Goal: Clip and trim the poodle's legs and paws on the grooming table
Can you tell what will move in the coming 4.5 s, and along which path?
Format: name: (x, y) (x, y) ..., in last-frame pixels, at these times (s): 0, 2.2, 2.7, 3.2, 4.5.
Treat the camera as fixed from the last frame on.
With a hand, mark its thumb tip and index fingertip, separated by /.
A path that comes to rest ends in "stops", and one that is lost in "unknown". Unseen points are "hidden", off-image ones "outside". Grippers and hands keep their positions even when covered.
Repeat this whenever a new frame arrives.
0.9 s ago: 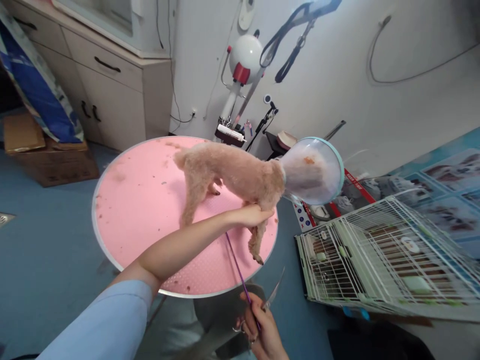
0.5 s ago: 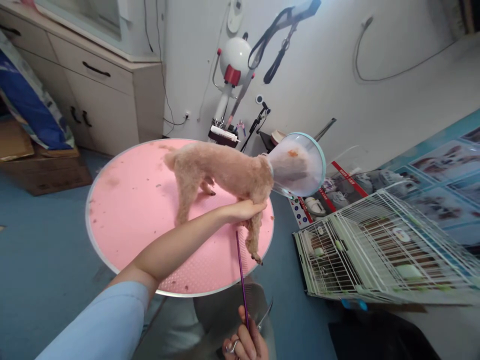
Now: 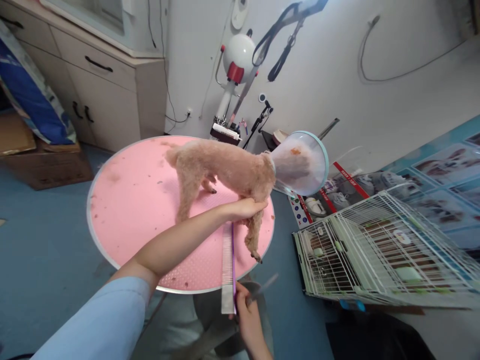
purple metal grooming comb: (229, 268) (221, 262) (221, 262) (223, 284) (266, 304)
curved steel grooming scissors: (257, 293) (248, 286) (251, 293) hidden (256, 337)
apricot poodle wearing a cone: (229, 170) (231, 171) (228, 170) hidden (251, 203)
left hand: (269, 207)/(268, 209) (269, 202)/(269, 211) (263, 205)/(255, 212) unknown
right hand: (239, 292)/(228, 289) (247, 308)/(241, 301) (228, 302)/(234, 301) (240, 319)/(234, 314) (262, 306)/(249, 298)

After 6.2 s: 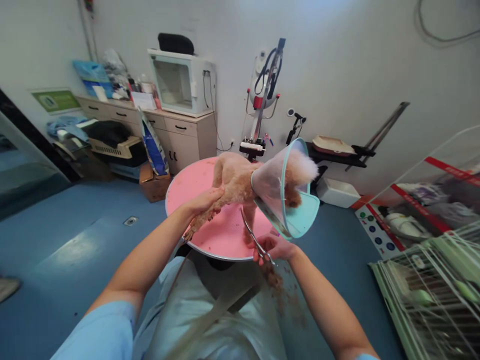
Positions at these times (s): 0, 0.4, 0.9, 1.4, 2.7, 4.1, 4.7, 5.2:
curved steel grooming scissors: (257, 243) (257, 240) (257, 246) (255, 252) (252, 265) (267, 274) (266, 267) (258, 266)
apricot poodle wearing a cone: (235, 179) (238, 177) (240, 178) hidden (246, 180) (245, 179) stops
right hand: (266, 257)/(249, 246) (264, 257)/(249, 245) (263, 263)/(249, 249) (261, 269)/(249, 255) (256, 285)/(245, 270) (277, 291)/(262, 281) (277, 283)/(265, 276) (262, 287)/(254, 275)

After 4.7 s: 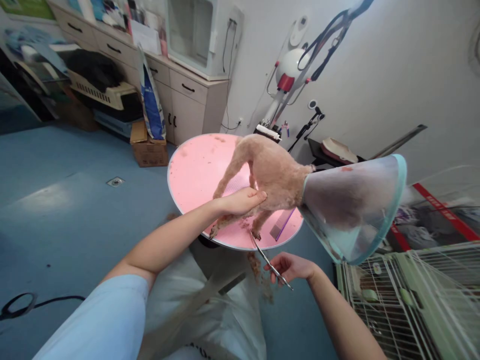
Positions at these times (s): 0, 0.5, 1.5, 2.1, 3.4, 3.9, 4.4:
curved steel grooming scissors: (269, 263) (260, 261) (244, 256) (246, 257) (232, 258) (251, 266) (250, 264)
left hand: (267, 193)/(256, 206) (272, 193)/(257, 207) (277, 195)/(264, 210) (275, 195)/(262, 212) (273, 197)/(261, 213) stops
right hand: (280, 281)/(265, 270) (264, 282)/(254, 267) (238, 271)/(238, 255) (241, 275)/(240, 260) (219, 268)/(225, 258) (244, 285)/(243, 271) (241, 280)/(241, 266)

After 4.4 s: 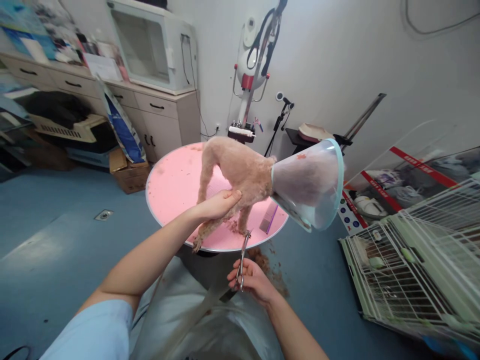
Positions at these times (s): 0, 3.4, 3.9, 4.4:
curved steel grooming scissors: (242, 262) (242, 218) (208, 233) (211, 223)
apricot poodle wearing a cone: (241, 170) (186, 168) (169, 157) (167, 152)
left hand: (242, 191)/(239, 209) (195, 152)/(196, 162) (185, 142)/(185, 155) (186, 141)/(184, 156)
right hand: (234, 280)/(235, 266) (234, 220)/(231, 228) (213, 242)/(204, 235) (222, 226)/(213, 224)

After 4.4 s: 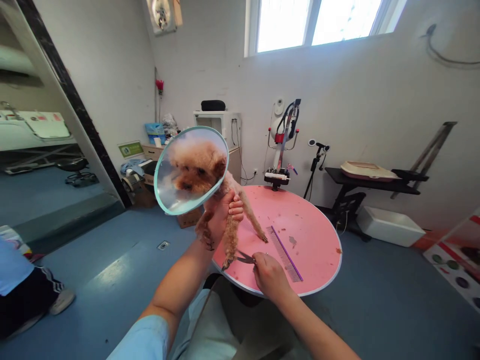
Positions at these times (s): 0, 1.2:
curved steel grooming scissors: (250, 260) (228, 284)
right hand: (260, 265)/(252, 261) (217, 306)/(218, 289)

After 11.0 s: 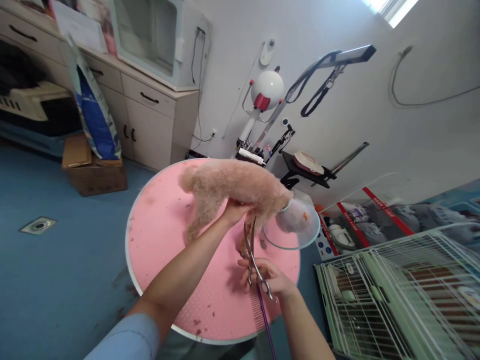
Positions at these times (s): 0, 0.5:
right hand: (259, 293)/(240, 263) (248, 292)/(235, 264)

